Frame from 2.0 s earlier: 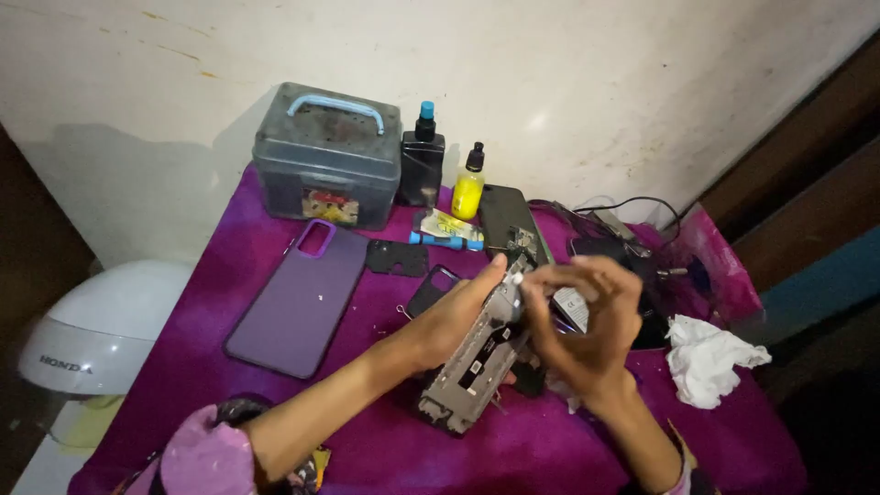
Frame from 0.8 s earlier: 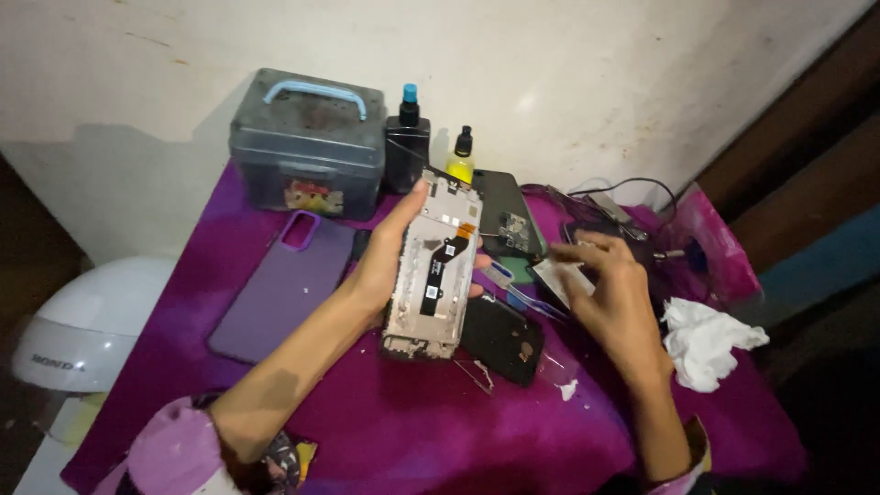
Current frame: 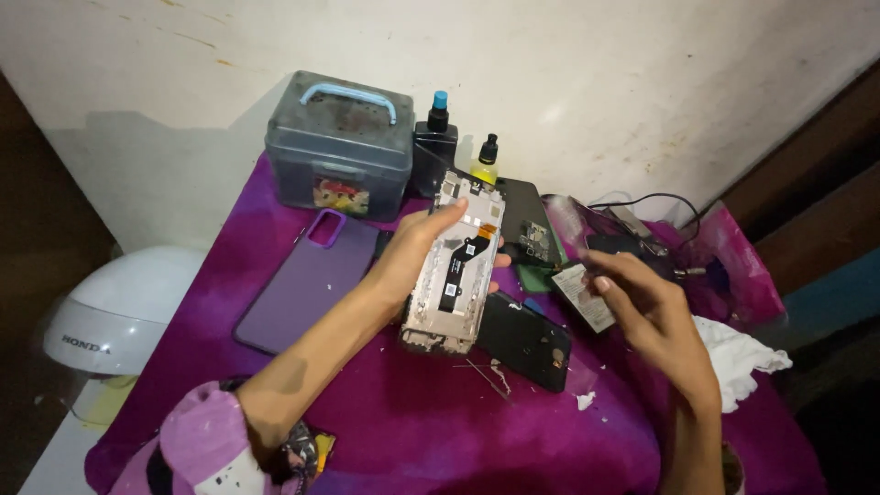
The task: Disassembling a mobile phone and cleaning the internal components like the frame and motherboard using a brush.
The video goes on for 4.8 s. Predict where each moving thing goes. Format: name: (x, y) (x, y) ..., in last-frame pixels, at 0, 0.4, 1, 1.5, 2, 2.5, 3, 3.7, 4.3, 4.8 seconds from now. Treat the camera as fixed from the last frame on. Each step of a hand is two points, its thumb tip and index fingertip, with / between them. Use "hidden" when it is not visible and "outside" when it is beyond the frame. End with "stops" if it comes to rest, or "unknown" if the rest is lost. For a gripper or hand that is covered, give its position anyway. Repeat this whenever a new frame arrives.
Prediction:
silver phone frame with black flex cable: (454, 265) (449, 269) (460, 280) (464, 281) (466, 284) (462, 279) (467, 289) (469, 293) (471, 289) (476, 301)
blue-handled toothbrush: (583, 252) (529, 308) (545, 297) (534, 309) (549, 309) (529, 318) (529, 278) (507, 309) (499, 316) (492, 309)
left hand: (473, 203)/(491, 220) (482, 200)/(490, 226) (495, 218)/(492, 237) (490, 217)/(492, 248) (479, 218)/(483, 244) (478, 218)/(480, 249) (478, 228)/(479, 255) (463, 205)/(451, 252) (462, 203)/(488, 250) (468, 214)/(455, 257)
right hand: (590, 290)/(576, 264) (563, 323)/(539, 296) (580, 316)/(557, 292) (576, 328)/(551, 300) (585, 327)/(560, 292) (563, 339)/(541, 305) (558, 307)/(545, 269) (552, 332)/(530, 292) (547, 340)/(528, 303) (535, 321)/(525, 331)

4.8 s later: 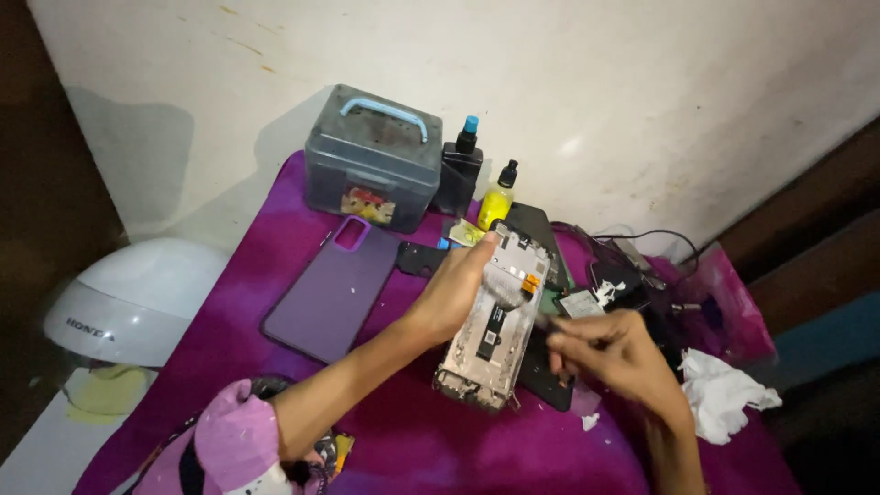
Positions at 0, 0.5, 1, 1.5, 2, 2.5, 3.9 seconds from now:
silver phone frame with black flex cable: (492, 318) (496, 322) (491, 313) (482, 293) (482, 313) (467, 341) (473, 273)
blue-handled toothbrush: (542, 319) (550, 303) (537, 323) (514, 362) (572, 302) (556, 340) (546, 312)
left hand: (491, 234)/(475, 273) (494, 240)/(478, 281) (482, 234)/(469, 269) (459, 218)/(467, 262) (522, 255)/(496, 270) (519, 328)/(512, 298) (492, 235)/(474, 211)
right hand: (548, 341)/(537, 350) (559, 320)/(579, 359) (545, 344)/(538, 332) (522, 374)/(521, 380) (584, 320)/(570, 284) (567, 341)/(557, 311) (543, 318)/(545, 306)

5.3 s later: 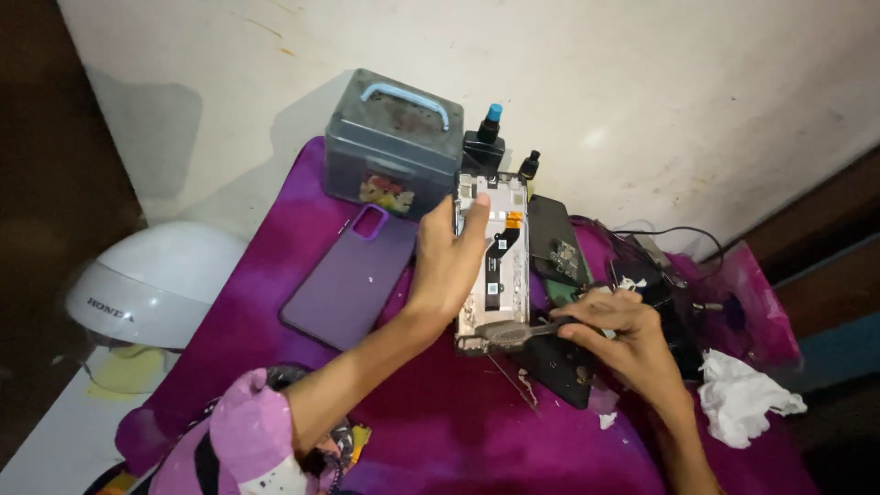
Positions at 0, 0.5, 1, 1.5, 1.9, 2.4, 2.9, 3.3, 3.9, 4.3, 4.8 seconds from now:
silver phone frame with black flex cable: (492, 264) (501, 265) (509, 291) (499, 277) (485, 255) (497, 267) (514, 300) stops
blue-handled toothbrush: (549, 327) (542, 321) (579, 264) (542, 338) (555, 316) (534, 325) (576, 270) (577, 266) (560, 288) (561, 289) (544, 317)
left hand: (472, 205)/(480, 212) (486, 206)/(495, 240) (494, 213)/(505, 258) (476, 198)/(491, 252) (439, 179)/(442, 230) (464, 199)/(491, 237) (495, 224)/(519, 264) (492, 221)/(513, 251) (511, 216)/(519, 252) (501, 224)/(508, 257) (505, 215)/(512, 248)
right hand: (549, 331)/(549, 315) (553, 323)/(552, 310) (586, 271)/(591, 258) (551, 342)/(543, 329) (571, 319)/(565, 306) (535, 332)/(532, 316) (577, 276)/(578, 274) (581, 273)/(584, 268) (556, 311)/(560, 297) (561, 298)/(567, 295) (547, 329)/(548, 315)

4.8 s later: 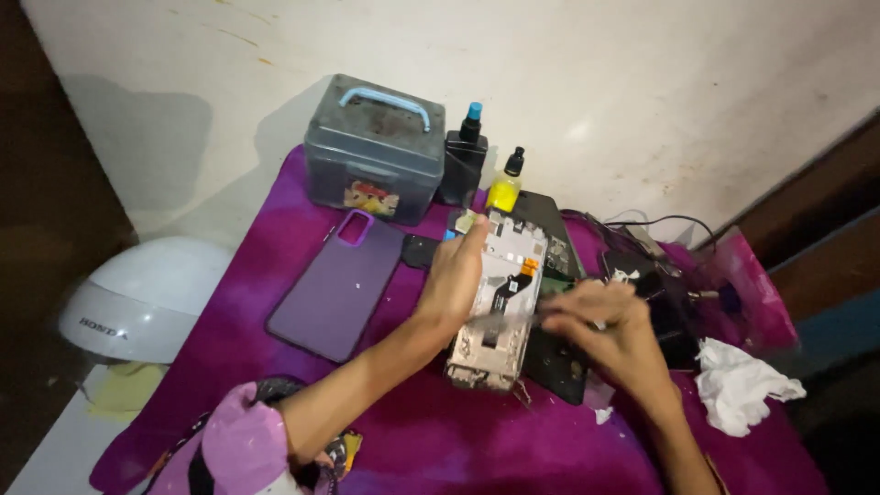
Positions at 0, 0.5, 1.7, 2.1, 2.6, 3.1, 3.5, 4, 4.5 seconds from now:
silver phone frame with black flex cable: (496, 301) (505, 314) (487, 277) (487, 282) (496, 302) (483, 281) (484, 287) (476, 288) (483, 295)
blue-handled toothbrush: (535, 315) (563, 268) (523, 327) (546, 310) (554, 275) (592, 275) (561, 305) (571, 307) (571, 307)
left hand: (488, 214)/(499, 248) (497, 233)/(505, 263) (472, 193)/(480, 217) (455, 205)/(465, 227) (495, 211)/(503, 245) (479, 190)/(494, 220) (527, 211)/(494, 228) (485, 219)/(497, 235) (512, 212)/(499, 241)
right hand: (539, 326)/(540, 312) (566, 275)/(572, 264) (532, 332)/(531, 323) (562, 318)/(564, 304) (564, 284)/(566, 270) (594, 283)/(602, 274) (564, 313)/(554, 294) (719, 332)/(718, 309) (604, 286)/(602, 268)

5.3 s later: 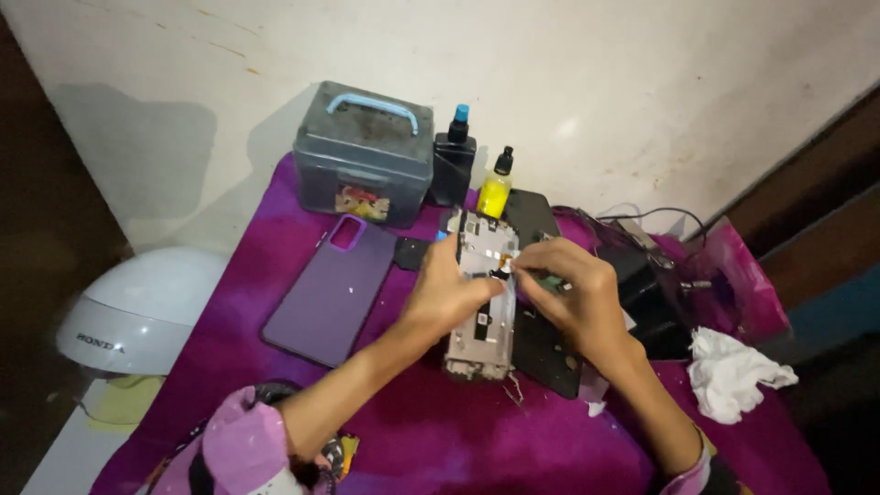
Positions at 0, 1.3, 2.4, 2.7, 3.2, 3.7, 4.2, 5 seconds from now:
silver phone frame with black flex cable: (483, 296) (482, 289) (504, 290) (503, 288) (506, 304) (504, 287) (512, 302) (512, 309)
small scrap of white tissue: (507, 267) (499, 316) (519, 268) (510, 271) (499, 279) (506, 289) (502, 282) (494, 306)
left hand: (503, 284)/(492, 258) (496, 274)/(491, 231) (501, 241)/(506, 222) (485, 225)/(503, 226) (489, 239)/(520, 245) (477, 222)/(501, 224) (492, 245)/(518, 249) (492, 247)/(521, 243)
right hand: (514, 270)/(510, 264) (510, 315)/(521, 308) (527, 264)/(524, 264) (518, 271)/(518, 273) (495, 276)/(497, 284) (516, 298)/(524, 287) (513, 289)/(510, 285) (499, 303)/(502, 301)

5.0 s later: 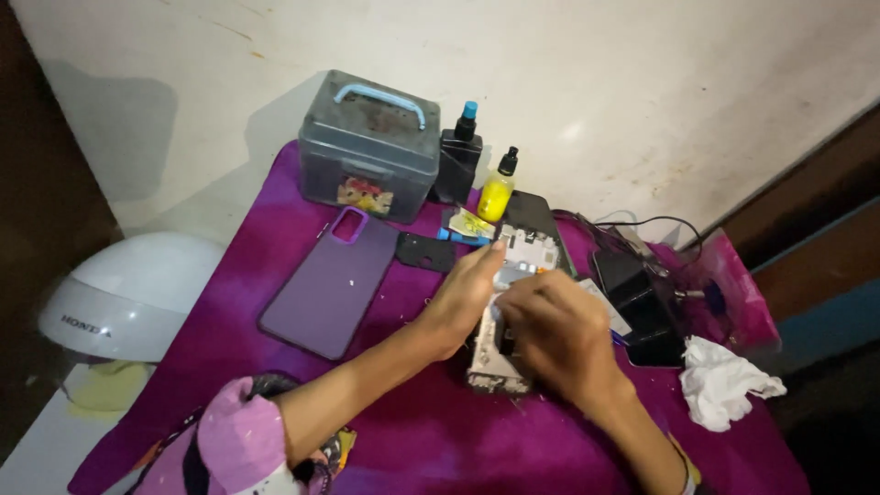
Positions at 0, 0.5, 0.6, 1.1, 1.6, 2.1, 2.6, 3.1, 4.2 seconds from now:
silver phone frame with black flex cable: (512, 309) (500, 302) (499, 303) (503, 312) (496, 310) (488, 301) (478, 287) (475, 282) (481, 292)
small scrap of white tissue: (495, 305) hidden hidden hidden hidden hidden (493, 298) (481, 331) (510, 270)
left hand: (495, 247)/(522, 244) (483, 237)/(502, 239) (479, 237)/(503, 246) (489, 245)/(487, 238) (479, 236)/(492, 235) (470, 230)/(475, 234) (459, 218)/(464, 219) (448, 214)/(448, 211) (464, 224)/(472, 225)
right hand: (499, 303)/(503, 301) (488, 348)/(468, 343) (480, 345)/(465, 340) (524, 309)/(499, 298) (500, 308)/(497, 303) (505, 304)/(502, 299) (504, 312)/(507, 296) (504, 338)/(494, 338) (521, 274)/(516, 276)

